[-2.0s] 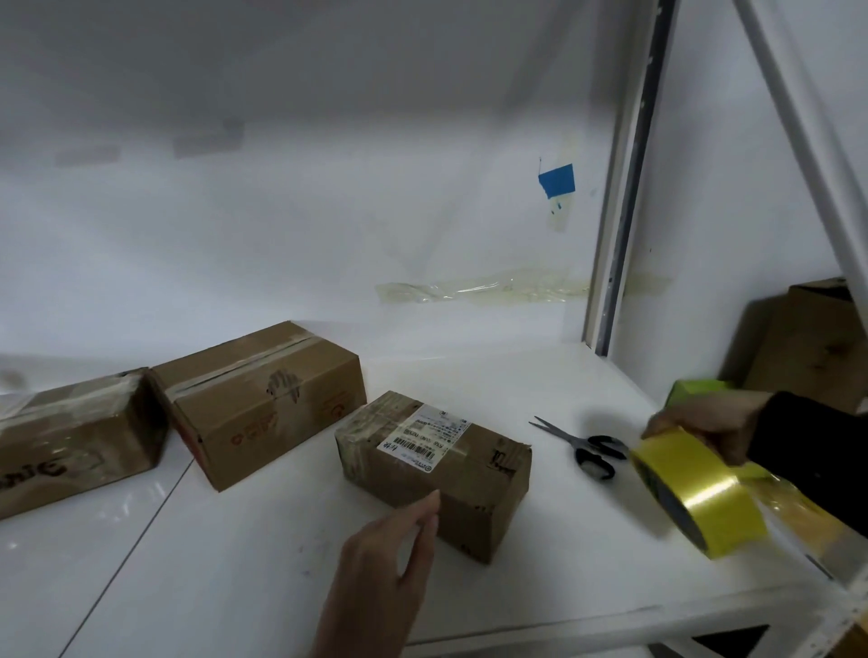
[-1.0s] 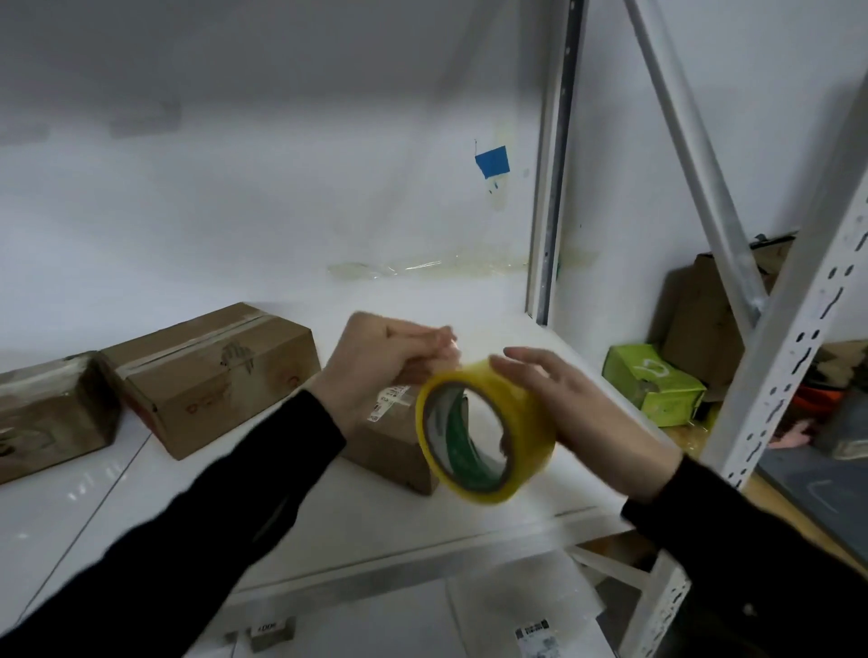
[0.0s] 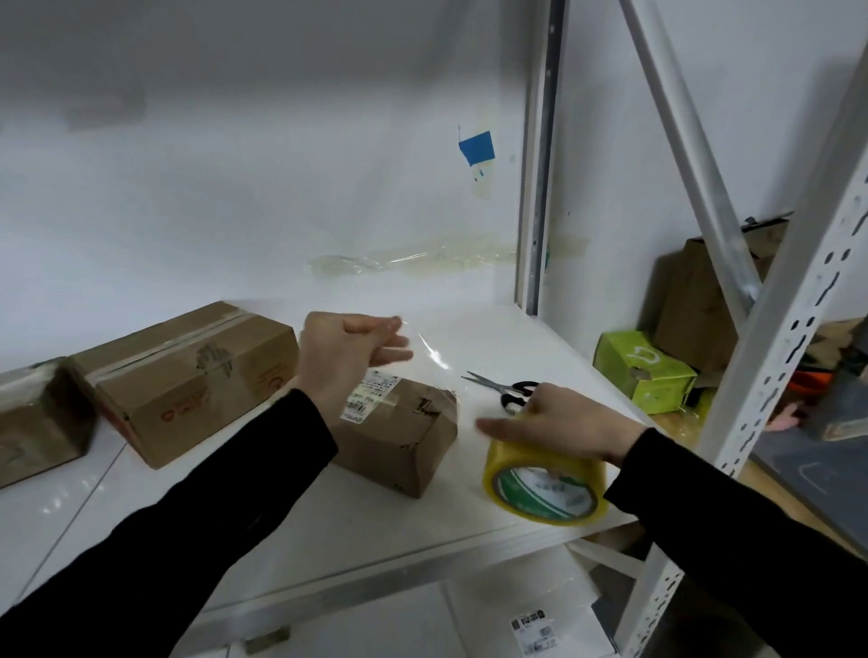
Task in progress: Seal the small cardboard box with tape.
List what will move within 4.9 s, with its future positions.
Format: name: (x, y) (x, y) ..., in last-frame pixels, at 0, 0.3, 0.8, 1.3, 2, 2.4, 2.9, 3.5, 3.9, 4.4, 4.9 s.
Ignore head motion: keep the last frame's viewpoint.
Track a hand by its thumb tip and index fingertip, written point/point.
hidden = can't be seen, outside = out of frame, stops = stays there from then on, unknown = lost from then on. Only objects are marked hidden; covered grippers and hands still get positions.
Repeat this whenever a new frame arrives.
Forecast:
yellow packing tape roll: (544, 480) (538, 508) (478, 539) (540, 455) (538, 445) (539, 442) (538, 450) (536, 455) (533, 457) (525, 463) (512, 462)
left hand: (399, 322)/(401, 326) (414, 339)/(414, 340) (436, 356)/(438, 351) (411, 353)/(407, 358) (401, 375)/(395, 384) (405, 369)/(398, 382) (400, 377)/(396, 384) (403, 374)/(396, 384) (399, 379)/(377, 344) (439, 405)/(433, 365) (436, 459)/(430, 369)
right hand: (477, 407)/(529, 439) (484, 426)/(512, 464) (461, 479)/(451, 494) (479, 397)/(495, 419) (466, 399)/(491, 419) (467, 397)/(493, 417) (466, 405)/(491, 426) (464, 407)/(489, 430) (460, 407)/(485, 430) (456, 411)/(481, 425) (452, 413)/(476, 420)

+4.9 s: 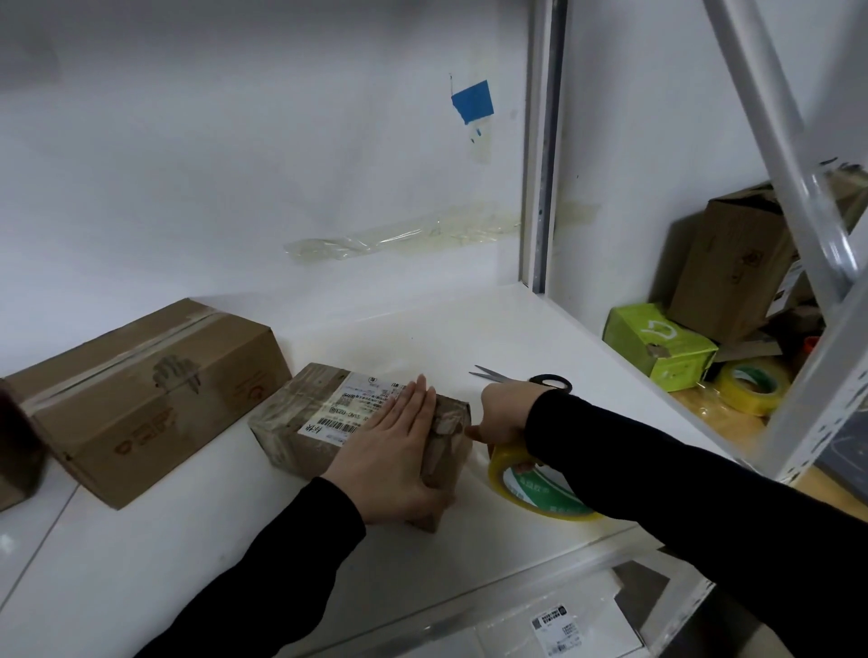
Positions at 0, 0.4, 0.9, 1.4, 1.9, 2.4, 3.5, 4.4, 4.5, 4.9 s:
yellow packing tape roll: (544, 482) (545, 471) (523, 449) (514, 446) (548, 458) (554, 460) (551, 462) (533, 515) (536, 517) (576, 503)
black-handled scissors: (510, 383) (510, 383) (510, 383) (521, 384) (541, 322) (510, 380) (506, 403) (542, 370) (536, 388) (529, 394)
left hand: (454, 490)/(437, 373) (427, 457)/(423, 358) (441, 438)/(443, 449) (453, 418)/(465, 421) (486, 425)/(476, 431) (496, 418)/(487, 447) (490, 430)/(488, 442) (488, 463)/(485, 471) (492, 463)/(486, 471) (521, 449)/(516, 456)
right hand: (466, 423)/(496, 431) (475, 411)/(500, 443) (566, 357)/(568, 367) (533, 402)/(557, 386) (566, 348)/(562, 334) (538, 377)/(529, 380) (538, 415)/(519, 409) (570, 401)/(574, 383) (565, 411)/(568, 389) (519, 393)/(537, 415)

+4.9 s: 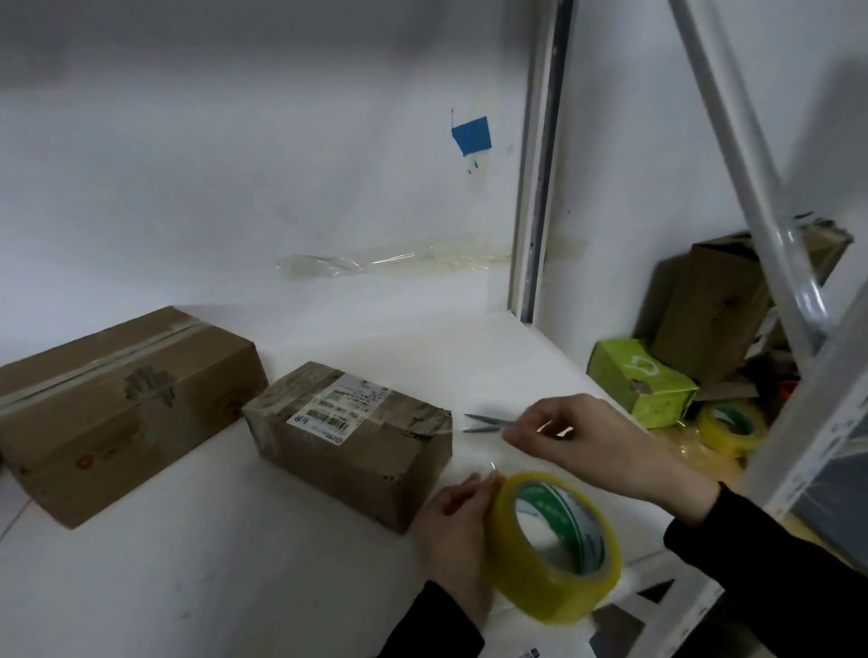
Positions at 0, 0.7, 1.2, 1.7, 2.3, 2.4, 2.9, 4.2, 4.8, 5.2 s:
yellow packing tape roll: (553, 547) (600, 520) (598, 526) (595, 519) stops
small cardboard box with white shipping label: (349, 440) (349, 440) (349, 440) (349, 440) (349, 440) (349, 440) (349, 440) (349, 440) (310, 471) (298, 503)
left hand: (501, 483)/(496, 490) (527, 452)/(522, 449) (465, 433)/(453, 380) (420, 458)/(431, 471) (429, 471)/(417, 466) (434, 483)/(418, 465) (422, 463)/(409, 394) (388, 485)/(400, 427) (401, 518)/(402, 472) (352, 503)/(364, 443)
right hand: (501, 427)/(518, 450) (540, 454)/(532, 433) (542, 462)/(535, 446) (524, 430)/(526, 428) (533, 424)/(531, 421) (534, 425)/(530, 421) (437, 406)/(445, 437) (385, 456)/(423, 396) (376, 491)/(417, 444) (403, 505)/(391, 457)

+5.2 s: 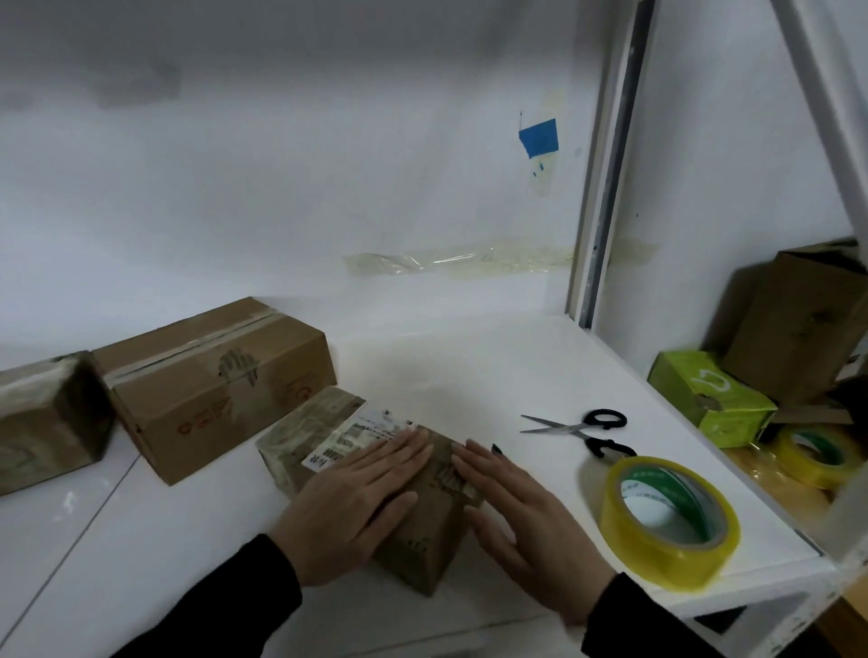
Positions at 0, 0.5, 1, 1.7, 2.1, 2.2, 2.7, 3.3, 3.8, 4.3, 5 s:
yellow packing tape roll: (669, 522) (669, 522) (669, 522) (669, 522) (666, 528) (666, 530) (720, 530) hidden hidden hidden (599, 474)
small cardboard box with white shipping label: (370, 482) (379, 463) stops
left hand: (417, 487)/(428, 433) (424, 481)/(430, 437) (437, 474)/(432, 454) (571, 524)/(585, 476) (605, 492)/(619, 441) (599, 481)/(622, 441) (639, 467)/(641, 464) unknown
right hand: (466, 494)/(453, 449) (465, 480)/(452, 445) (460, 494)/(447, 466) (696, 468)/(673, 431) (640, 485)/(631, 473) (644, 483)/(630, 471) (681, 475)/(675, 471) unknown

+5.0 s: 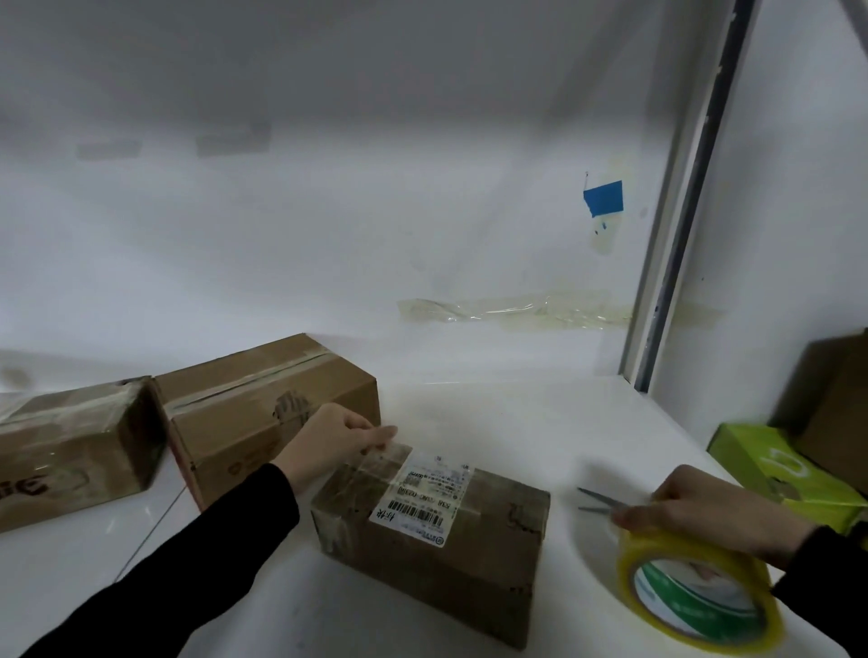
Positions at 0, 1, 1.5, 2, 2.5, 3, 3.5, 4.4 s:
yellow packing tape roll: (698, 590) (810, 633) (808, 647) (799, 630) (783, 636) (769, 602) (787, 630) (744, 535)
small cardboard box with white shipping label: (433, 533) (433, 533) (433, 533) (433, 533) (433, 533) (433, 533) (452, 527) hidden
left hand: (399, 425)/(380, 458) (473, 451)/(451, 471) (469, 459)/(447, 478) (464, 453)/(441, 471) (459, 451)/(409, 472) (516, 475)/(493, 423) (521, 599)/(530, 448) unknown
right hand: (604, 505)/(668, 553) (698, 556)/(781, 579) (688, 572)/(779, 600) (686, 556)/(765, 566) (674, 544)/(729, 538) (671, 521)/(719, 523) (680, 544)/(725, 541) (622, 420)/(658, 479)

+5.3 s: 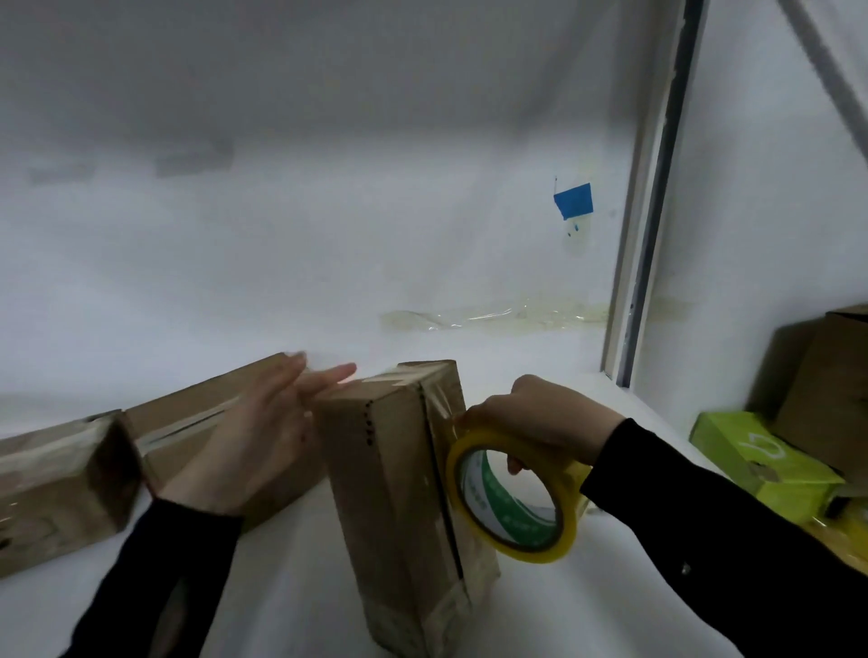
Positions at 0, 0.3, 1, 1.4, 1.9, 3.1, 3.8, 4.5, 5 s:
yellow packing tape roll: (518, 491) (461, 476) (510, 641) (535, 650) (570, 624) (582, 461) (475, 540) (427, 472) (453, 407)
small cardboard box with white shipping label: (408, 499) (383, 522) (361, 508) (348, 520) (344, 487) (423, 488) (383, 457) (366, 438) (370, 430)
left hand: (343, 368)/(383, 378) (428, 368)/(377, 407) (369, 367)/(350, 413) (337, 380)/(338, 388) (298, 358)/(316, 403) (461, 391)/(464, 387) (405, 356)/(404, 369) (397, 342)/(374, 361) (384, 324)/(369, 352)
right hand: (451, 409)/(478, 442) (409, 400)/(432, 436) (465, 557)/(493, 640) (475, 536)/(500, 550) (482, 511)/(545, 571) (531, 359)/(546, 417) (439, 436)/(432, 450) (425, 396)/(413, 414) (428, 349)/(452, 377)

